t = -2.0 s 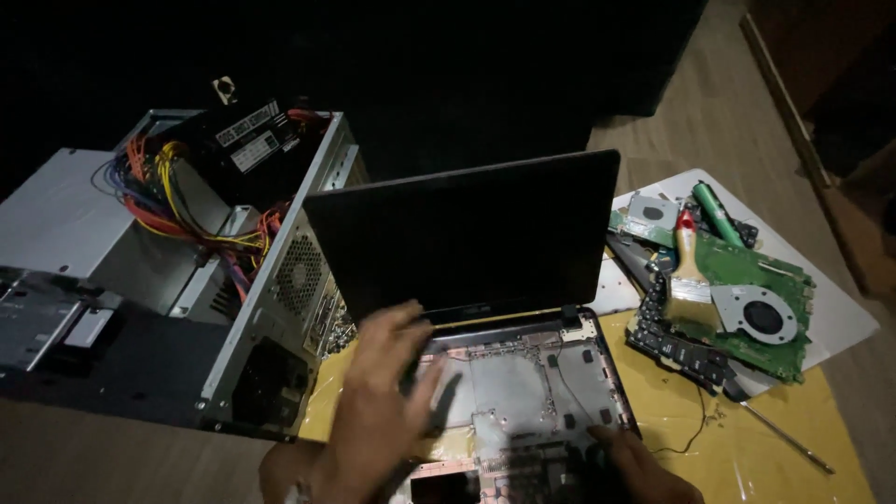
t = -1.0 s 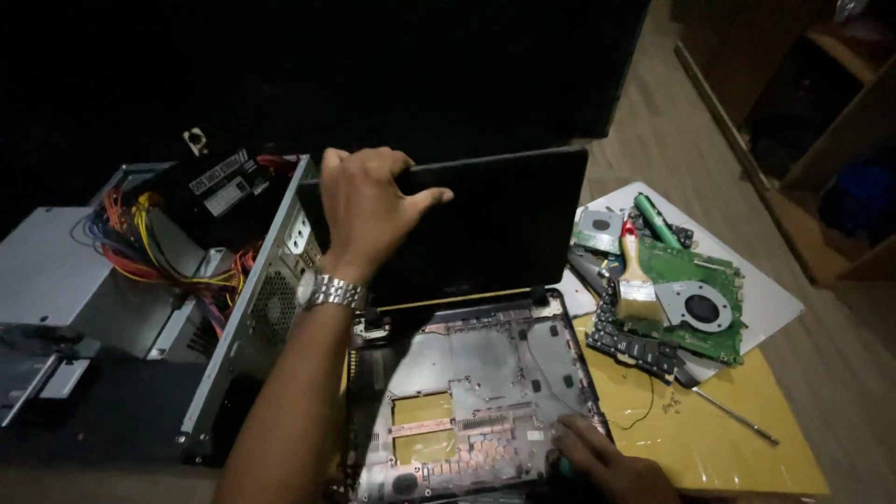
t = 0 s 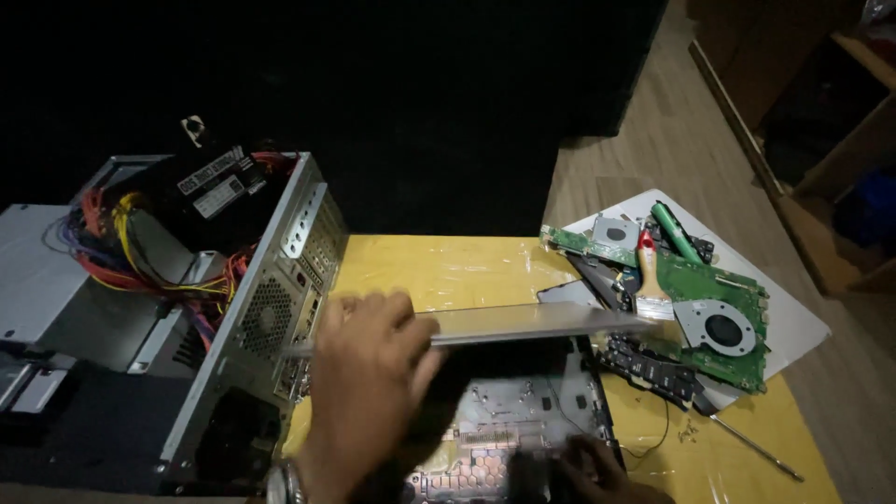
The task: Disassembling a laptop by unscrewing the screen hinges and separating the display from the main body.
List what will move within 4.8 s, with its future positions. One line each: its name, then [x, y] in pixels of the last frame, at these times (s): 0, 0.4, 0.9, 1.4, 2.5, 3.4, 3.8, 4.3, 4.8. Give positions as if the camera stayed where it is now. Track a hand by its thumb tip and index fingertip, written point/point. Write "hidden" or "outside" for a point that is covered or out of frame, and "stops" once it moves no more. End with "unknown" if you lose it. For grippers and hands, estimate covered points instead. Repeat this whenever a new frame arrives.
laptop display lid: [469, 326] [462, 233] [465, 303] [478, 358] [471, 237] [475, 252] [473, 222] stops
green-handled screwdriver: hidden hidden outside [550, 503] [553, 493] [549, 497] [550, 498] outside [599, 488]
left hand: [447, 349]/[434, 327] [455, 196]/[442, 167] [455, 294]/[440, 271] [449, 400]/[447, 388] [452, 176]/[449, 166] [431, 219]/[424, 175] [461, 194]/[439, 149] [466, 187]/[443, 156] [435, 203]/[434, 148]
right hand: [559, 455]/[567, 445] outside/[551, 452] outside/[549, 461] outside/[541, 476] [550, 449]/[578, 426] [546, 457]/[562, 449] [547, 452]/[563, 448] [545, 467]/[558, 459] [593, 456]/[600, 439]

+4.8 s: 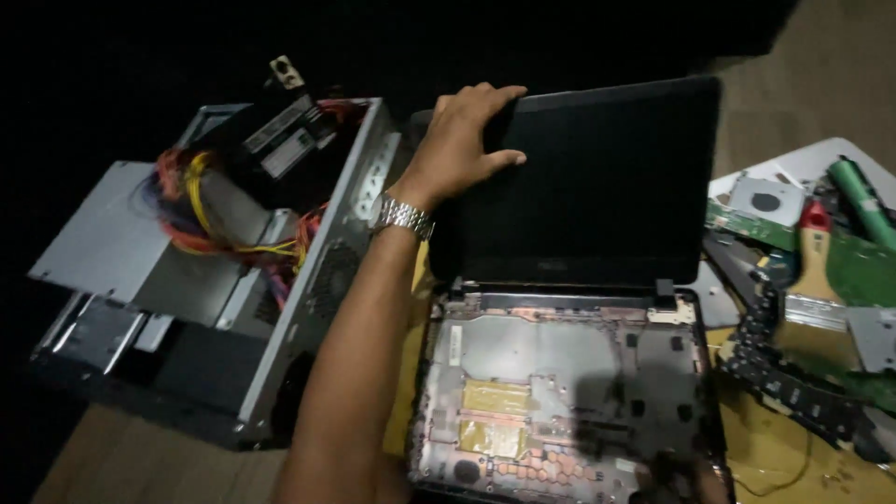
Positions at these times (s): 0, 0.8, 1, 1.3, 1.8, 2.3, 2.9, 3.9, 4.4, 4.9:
laptop display lid: [563, 189] [552, 189] [550, 187] [555, 185] [541, 180] [532, 178] [543, 178] [547, 184] [542, 182] [539, 187]
green-handled screwdriver: outside outside outside [770, 279] [731, 266] [717, 269] [666, 249] [682, 268] [681, 273] [695, 345]
left hand: [521, 160]/[525, 90] [511, 191]/[492, 106] [512, 192]/[488, 110] [516, 188]/[485, 110] [514, 190]/[481, 110] [512, 193]/[476, 77] [513, 190]/[479, 107] stops
right hand: [685, 461]/[696, 442] [759, 488]/[746, 484] outside/[880, 422] [758, 267]/[794, 215] [746, 245]/[785, 204] [728, 248]/[767, 213] [672, 252]/[692, 192] [676, 303]/[691, 258] [723, 268]/[742, 276] [697, 382]/[737, 375]

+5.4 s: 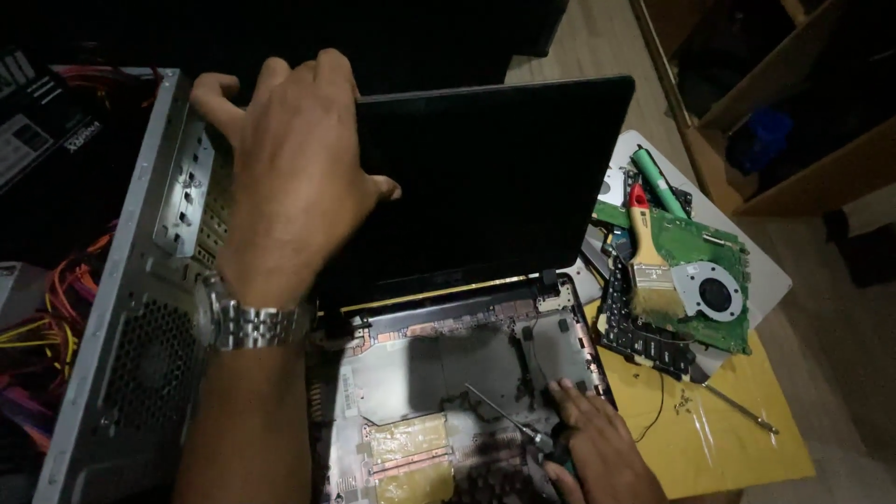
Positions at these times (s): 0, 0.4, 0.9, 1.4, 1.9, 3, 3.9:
laptop display lid: [451, 189] [451, 190] [439, 188] [447, 197] [453, 231] [444, 233] [436, 198]
green-handled screwdriver: [543, 442] [533, 455] [532, 360] [530, 354] [521, 346] [519, 357] [520, 361]
left hand: [400, 197]/[353, 111] [398, 199]/[371, 126] [393, 192]/[367, 130] [451, 189]/[437, 129] [435, 178]/[459, 188] [437, 180]/[465, 181] [457, 196]/[455, 87]
right hand: [542, 463]/[571, 466] [531, 485]/[561, 461] [545, 390]/[532, 332] [546, 390]/[539, 305] [519, 390]/[528, 324] [519, 398]/[528, 326] [514, 393]/[530, 347]

